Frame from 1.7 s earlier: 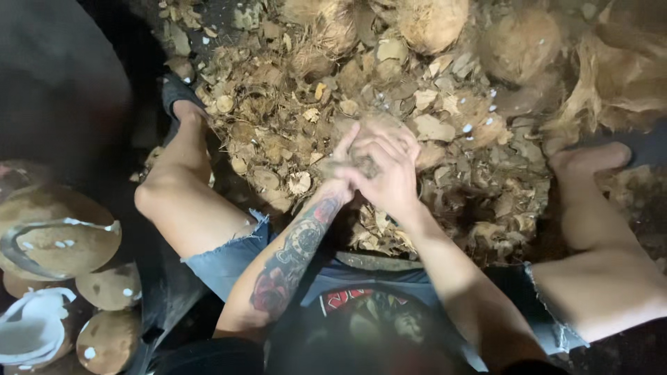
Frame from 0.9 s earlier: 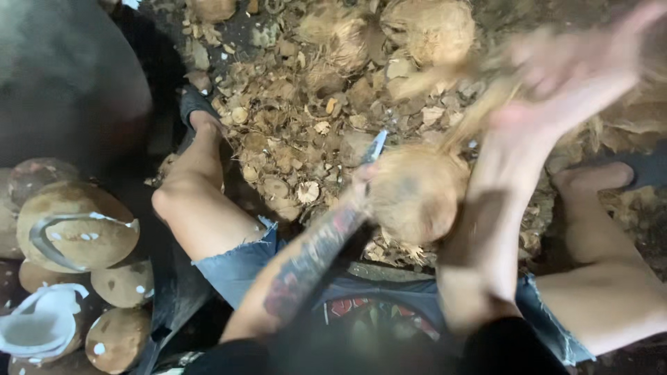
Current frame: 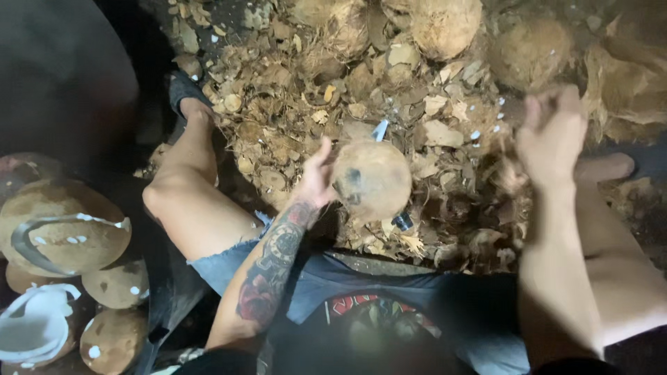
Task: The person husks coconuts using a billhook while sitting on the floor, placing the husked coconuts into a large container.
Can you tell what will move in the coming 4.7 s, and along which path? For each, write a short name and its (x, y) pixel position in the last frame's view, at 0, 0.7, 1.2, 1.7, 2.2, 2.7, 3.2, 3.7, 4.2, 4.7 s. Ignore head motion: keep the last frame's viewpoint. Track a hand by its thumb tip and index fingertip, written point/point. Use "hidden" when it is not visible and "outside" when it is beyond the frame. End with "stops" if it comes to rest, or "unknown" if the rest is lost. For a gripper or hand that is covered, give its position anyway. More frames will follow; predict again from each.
coconut with dark eyes and white nicks: (371, 179) (358, 199) (342, 173) (326, 161) (322, 170) (318, 168) (319, 166) (324, 162) stops
billhook with purple handle: (381, 135) (381, 135) (381, 135) (381, 135) (377, 169) (451, 218) (379, 216) (377, 220) (358, 220) (367, 216)
tuft of husk fibre: hidden (375, 180) (545, 118) hidden hidden hidden hidden hidden hidden hidden
left hand: (326, 137)/(357, 144) (361, 177)/(365, 162) (313, 145)/(338, 147) (305, 127)/(331, 129) (296, 149)/(320, 148) (281, 148)/(311, 145) (296, 142)/(317, 142) (291, 135)/(319, 133) (304, 145)/(312, 138) (314, 146)/(310, 135)
right hand: (517, 100)/(529, 101) (369, 180)/(365, 177) (594, 130)/(581, 116) (595, 161)/(557, 138) (393, 216)/(401, 212) (421, 232)/(420, 220) (378, 267)/(380, 265) (379, 261)/(379, 262) (382, 259)/(364, 255) (370, 233)/(377, 243)

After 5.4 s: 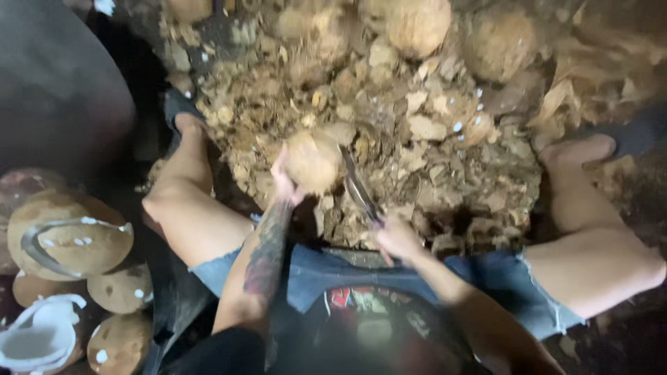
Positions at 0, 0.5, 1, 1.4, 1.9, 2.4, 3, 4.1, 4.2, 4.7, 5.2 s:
coconut with dark eyes and white nicks: (312, 161) (316, 162) (312, 161) (307, 148) (318, 164) (317, 160) (314, 140) (312, 146) (312, 137) (305, 170) (319, 168)
billhook with purple handle: (359, 193) (453, 269) (522, 274) (352, 180) (513, 310) (415, 145) (408, 152) (376, 182) (394, 149) (385, 200) (371, 198)
left hand: (279, 136)/(299, 134) (290, 143)/(308, 143) (281, 143)/(303, 143) (276, 134)/(299, 129) (295, 136)/(313, 140) (291, 134)/(313, 138) (285, 134)/(302, 134) (287, 130)/(302, 129) (280, 126)/(304, 127) (286, 127)/(313, 131) (290, 143)/(305, 141)
right hand: (368, 230)/(379, 244) (383, 245)/(393, 232) (391, 221)/(396, 226) (374, 230)/(377, 233) (389, 235)/(398, 241) (393, 222)/(395, 223) (389, 203)/(398, 204) (379, 221)/(384, 228) (378, 200)/(385, 206) (391, 228)/(394, 235) (374, 230)/(379, 241)

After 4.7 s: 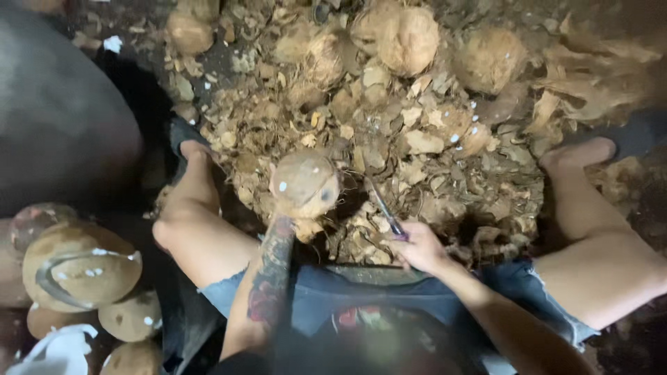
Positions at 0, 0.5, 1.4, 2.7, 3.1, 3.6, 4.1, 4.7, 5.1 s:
coconut with dark eyes and white nicks: (305, 184) (319, 182) (315, 176) (317, 178) (313, 171) (315, 174) (320, 162) (305, 170) (299, 168)
billhook with purple handle: (385, 210) (371, 209) (391, 203) (393, 207) (435, 250) (535, 246) (350, 187) (565, 219) (366, 187)
left hand: (285, 144)/(312, 146) (290, 158)/(305, 156) (290, 150)/(309, 151) (288, 155)/(309, 153) (284, 153)/(304, 152) (295, 156)/(309, 158) (296, 154)/(304, 148) (278, 149)/(296, 151) (256, 151)/(284, 145)
right hand: (392, 238)/(395, 245) (376, 241)/(381, 252) (391, 227)/(393, 232) (385, 241)/(389, 247) (381, 230)/(380, 230) (386, 241)/(394, 244) (368, 246)/(372, 246) (415, 224)/(416, 221) (373, 230)/(377, 237)

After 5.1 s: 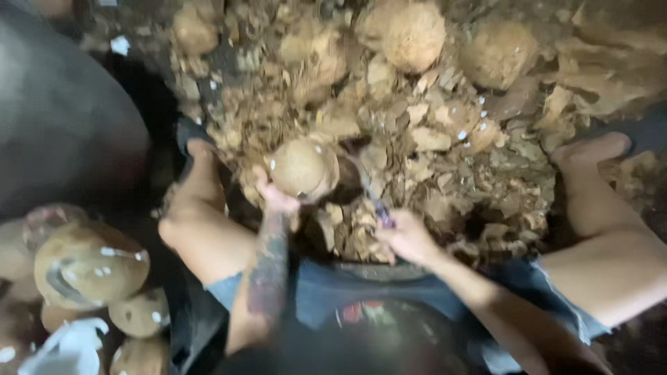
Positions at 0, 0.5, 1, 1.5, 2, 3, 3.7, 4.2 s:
coconut with dark eyes and white nicks: (304, 170) (310, 167) (311, 171) (313, 174) (326, 177) (309, 175) outside outside
billhook with purple handle: (371, 190) (366, 207) (359, 191) (415, 153) (351, 202) (368, 147) hidden hidden
left hand: (260, 155)/(288, 148) (288, 159)/(295, 151) (285, 154)/(302, 152) (279, 152)/(302, 149) (307, 155)/(322, 158) (290, 157)/(298, 153) outside outside
right hand: (379, 233)/(383, 240) (369, 241)/(374, 248) (371, 238)/(376, 243) (378, 222)/(378, 210) (383, 234)/(385, 228) (370, 179)/(375, 162) outside (18, 284)/(15, 281)

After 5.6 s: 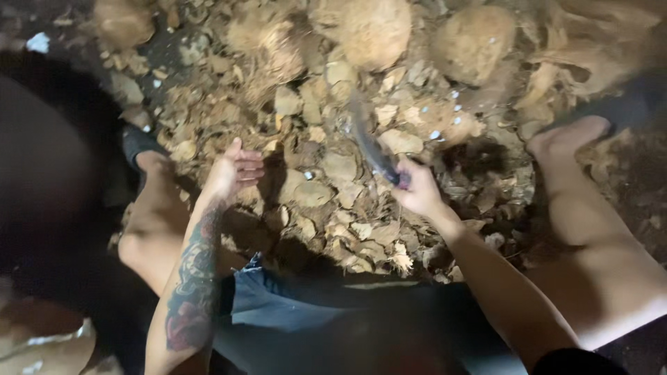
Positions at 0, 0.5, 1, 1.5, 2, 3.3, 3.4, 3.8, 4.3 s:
billhook with purple handle: (373, 151) (445, 51) (434, 54) (438, 71) stops
bunch of coconut shell scraps: (323, 193) (377, 163) (375, 145) (317, 182) (271, 167) (277, 190) (280, 187) (289, 194) (278, 191)
left hand: (240, 137)/(263, 154) (381, 141)/(373, 136) (365, 164)/(369, 141) (266, 160)/(254, 159) (233, 168)/(230, 167) (232, 174)/(223, 181) (227, 187)/(208, 196) (231, 208)/(236, 212) (218, 190)/(229, 193)
right hand: (388, 187)/(394, 173) (455, 106)/(461, 81) (440, 106)/(438, 94) (378, 145)/(396, 144) (297, 142)/(307, 114) (307, 161)/(314, 143) (333, 164)/(343, 155) (356, 158)/(349, 165) (300, 152)/(299, 159)

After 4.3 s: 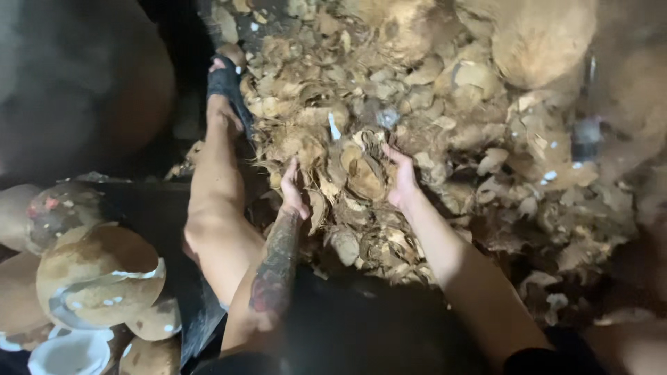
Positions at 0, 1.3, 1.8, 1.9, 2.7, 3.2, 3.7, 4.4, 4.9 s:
billhook with purple handle: (589, 109) (589, 109) (589, 109) (589, 109) (589, 109) (589, 109) (589, 109) (596, 90) outside
small brown coconut: hidden hidden hidden hidden hidden hidden hidden (338, 164) (352, 150)
bunch of coconut shell scraps: (346, 172) (327, 120) (318, 120) (325, 126) (267, 30) (310, 37) stops
left hand: (292, 152)/(297, 156) (277, 123)/(260, 141) (276, 132)/(268, 142) (285, 131)/(272, 142) (195, 14)/(206, 13) (327, 59)/(320, 51) (368, 83)/(355, 86) (329, 140)/(305, 146) (363, 154)/(337, 129)
right hand: (389, 144)/(382, 148) (376, 106)/(381, 101) (348, 120)/(360, 104) (358, 127)/(378, 117) outside (493, 107)/(495, 120) (569, 141)/(600, 116) (565, 133)/(612, 117) (616, 160)/(637, 162)

